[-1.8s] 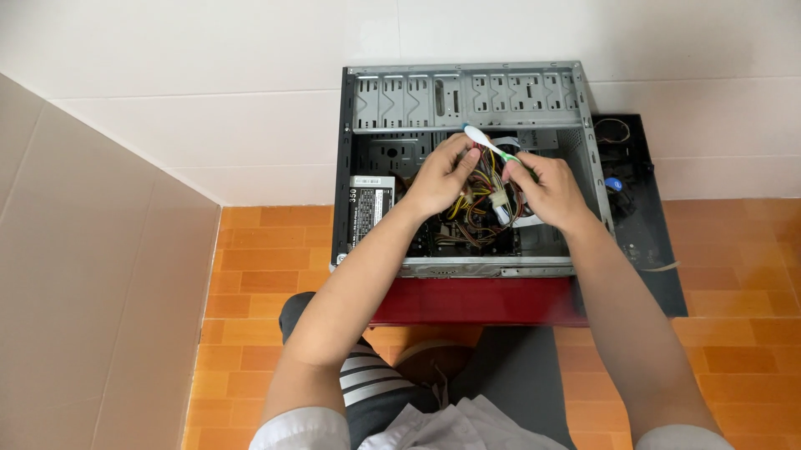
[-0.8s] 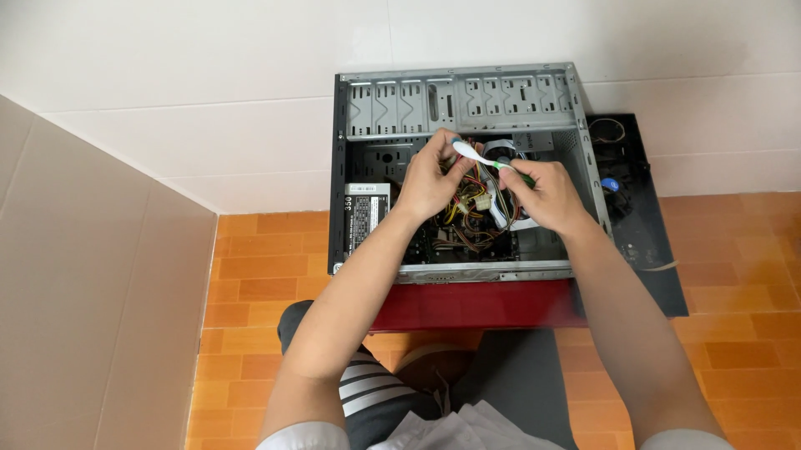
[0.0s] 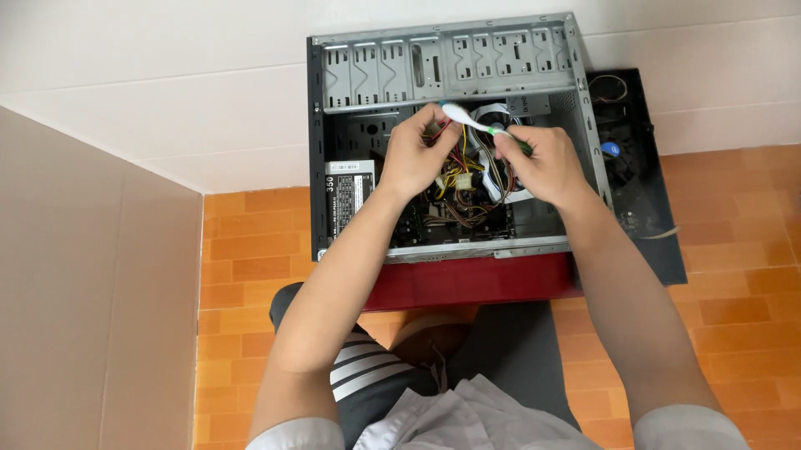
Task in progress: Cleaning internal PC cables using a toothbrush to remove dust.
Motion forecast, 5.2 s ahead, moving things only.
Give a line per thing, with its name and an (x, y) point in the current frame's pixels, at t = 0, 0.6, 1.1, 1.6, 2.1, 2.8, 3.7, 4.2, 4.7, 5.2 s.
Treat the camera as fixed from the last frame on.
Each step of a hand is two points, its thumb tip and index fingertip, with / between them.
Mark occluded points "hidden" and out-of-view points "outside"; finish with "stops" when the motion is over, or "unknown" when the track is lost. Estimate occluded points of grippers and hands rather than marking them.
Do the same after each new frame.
white and green toothbrush: (487, 129) (485, 134) (490, 126) (478, 146) (491, 135) (489, 133) (494, 127) (492, 124) (485, 139) (481, 135)
left hand: (460, 124)/(455, 131) (450, 122)/(454, 114) (455, 125)/(450, 101) (459, 129)/(470, 112) (466, 137)/(462, 114) (473, 144)/(469, 115) (459, 125)/(467, 131) (473, 142)/(469, 123) (481, 168)/(480, 141) (477, 148)/(482, 128)
right hand: (498, 134)/(510, 169) (497, 140)/(509, 172) (500, 138)/(506, 170) (489, 151)/(512, 182) (496, 146)/(513, 177) (494, 142)/(514, 177) (501, 139)/(505, 169) (503, 136)/(510, 166) (483, 155)/(518, 174) (487, 155)/(496, 166)

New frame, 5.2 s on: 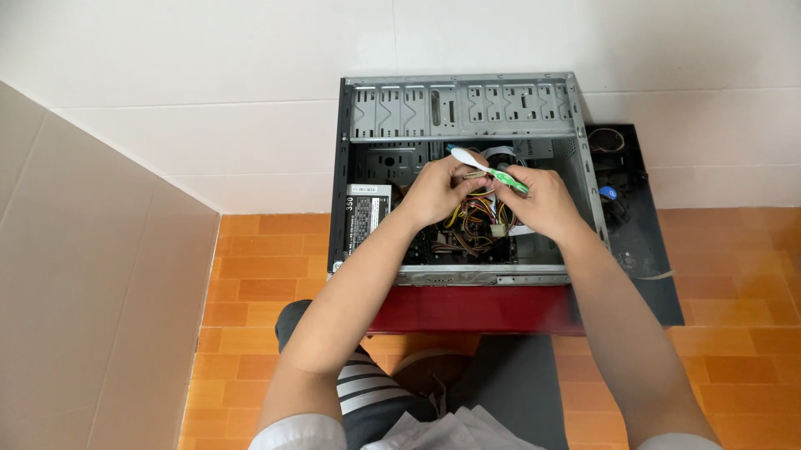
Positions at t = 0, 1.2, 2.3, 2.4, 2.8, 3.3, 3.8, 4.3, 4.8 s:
white and green toothbrush: (489, 170) (486, 177) (481, 169) (479, 165) (488, 160) (497, 154) stops
left hand: (486, 181)/(491, 164) (468, 160)/(473, 172) (470, 167)/(471, 174) (462, 156)/(468, 159) (459, 152)/(448, 168) (461, 149)/(459, 158) (465, 152)/(461, 162) (469, 166)/(464, 151) (469, 166)/(465, 145)
right hand: (495, 187)/(502, 198) (488, 194)/(492, 196) (487, 180)/(508, 200) (486, 176)/(509, 199) (498, 167)/(513, 198) (507, 160)/(521, 197) stops

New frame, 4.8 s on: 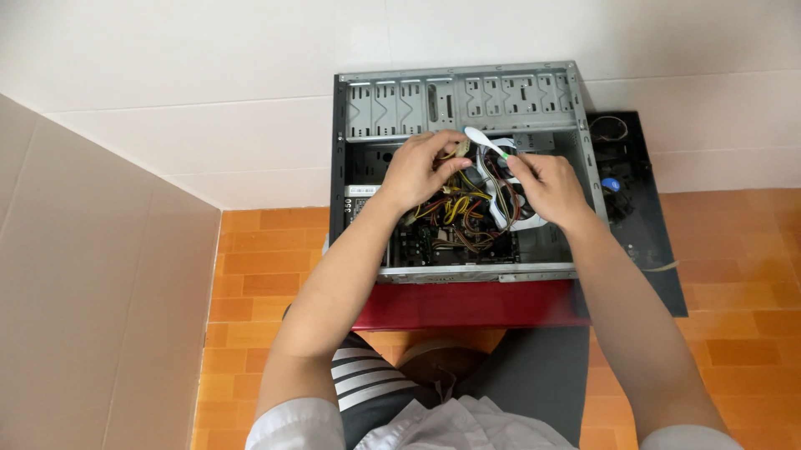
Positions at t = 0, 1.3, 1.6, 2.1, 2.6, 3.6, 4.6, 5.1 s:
white and green toothbrush: (499, 151) (488, 158) (486, 162) (505, 143) (554, 123) (553, 123) (497, 146) (506, 143)
bundle of multicolored power cables: (462, 200) (458, 202) (457, 204) (488, 197) (484, 179) (483, 191) (490, 209) (485, 204)
left hand: (469, 163)/(465, 141) (647, 363)/(624, 357) (662, 418)/(641, 396) (481, 211)/(467, 208) (487, 187)/(485, 163) (492, 186)/(495, 187) (506, 214)/(499, 210) (497, 195)/(489, 191)
right hand: (510, 158)/(528, 196) (493, 177)/(509, 197) (493, 178)/(508, 198) (507, 162)/(522, 181) (542, 137)/(543, 167) (545, 140)/(542, 168) (500, 172)/(513, 190) (511, 164)/(518, 183)

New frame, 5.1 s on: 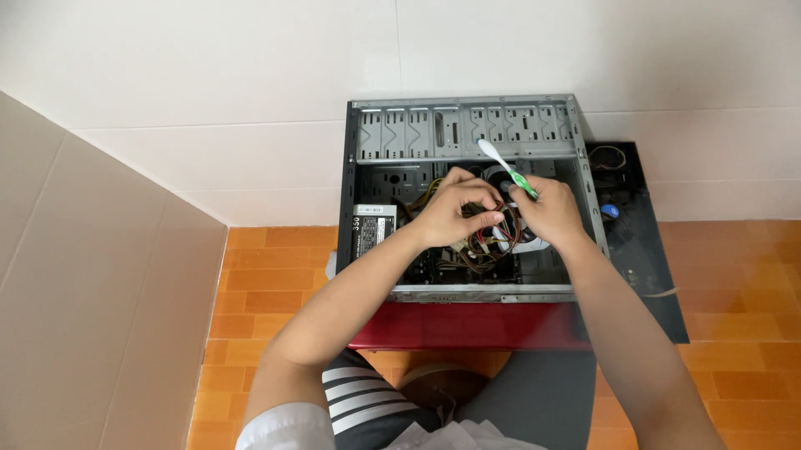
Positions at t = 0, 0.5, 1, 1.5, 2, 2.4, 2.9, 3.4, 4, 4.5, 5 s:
white and green toothbrush: (509, 170) (495, 185) (500, 184) (502, 176) (500, 179) (502, 180) (501, 182) (502, 181) (493, 192) (492, 191) (485, 209)
bundle of multicolored power cables: (489, 228) (476, 220) (473, 219) (474, 213) (472, 215) (472, 219) (471, 220) (470, 219) (475, 234) (475, 224) (471, 229)
left hand: (501, 218)/(493, 214) (492, 189)/(486, 186) (485, 182)/(482, 179) (482, 183)/(476, 165) (483, 181)/(485, 166) (474, 176)/(479, 171) (476, 181)/(484, 178) (480, 185)/(483, 177) (498, 227)/(493, 209) (491, 199)/(484, 170) (487, 190)/(491, 179)
right hand: (514, 189)/(521, 208) (501, 202)/(519, 220) (504, 198)/(520, 219) (513, 183)/(527, 215) (508, 185)/(528, 216) (509, 184)/(528, 219) (510, 184)/(524, 216) (512, 187)/(515, 217) (493, 211)/(510, 223) (493, 204)/(512, 224) (484, 218)/(509, 235)

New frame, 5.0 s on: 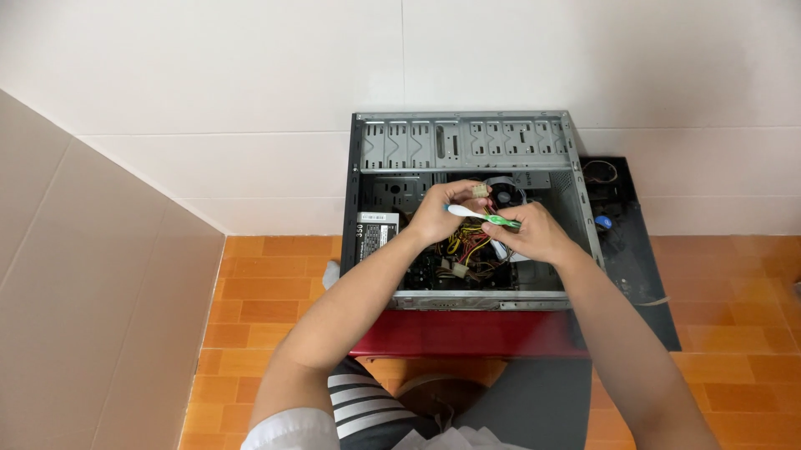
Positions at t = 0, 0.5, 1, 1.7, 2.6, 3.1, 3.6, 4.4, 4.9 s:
white and green toothbrush: (484, 217) (499, 186) (501, 184) (497, 190) (500, 186) (498, 191) (497, 193) (501, 187) (503, 186)
right hand: (484, 227)/(508, 243) (507, 196)/(516, 228) stops

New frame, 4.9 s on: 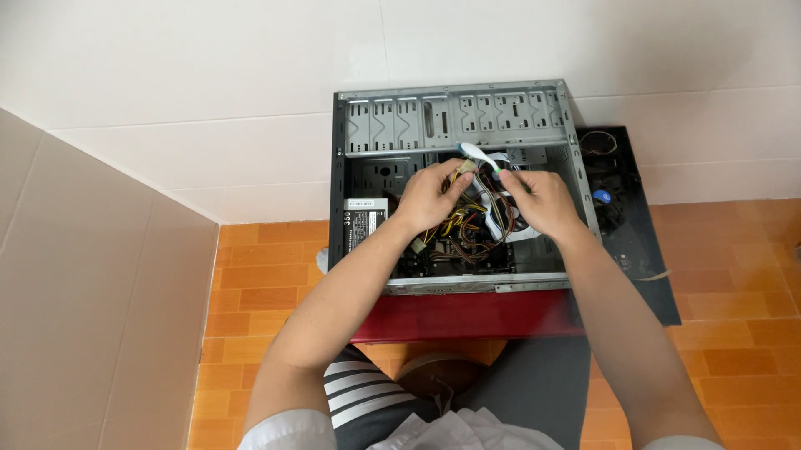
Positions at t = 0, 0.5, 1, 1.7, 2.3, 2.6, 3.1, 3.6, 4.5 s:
white and green toothbrush: (494, 165) (494, 164) (492, 167) (494, 171) (491, 170) (487, 175) (522, 146) (517, 145) (525, 142)
bundle of multicolored power cables: (463, 216) (462, 218) (462, 217) (463, 219) (472, 218) (472, 223) (478, 208) (479, 217) (475, 201)
left hand: (471, 174)/(471, 174) (471, 173)/(471, 175) (471, 174)/(469, 179) (472, 175)/(471, 177) (466, 199)/(485, 174) (473, 209)/(489, 180) (483, 206)/(483, 193) (489, 217)/(500, 209) (474, 195)/(487, 192)
right hand: (500, 173)/(514, 211) (501, 173)/(512, 210) (501, 175)/(508, 206) (500, 174)/(519, 211) (488, 186)/(506, 207) (486, 195)/(494, 201) (518, 161)/(529, 186) (513, 161)/(524, 186) (517, 159)/(524, 168)

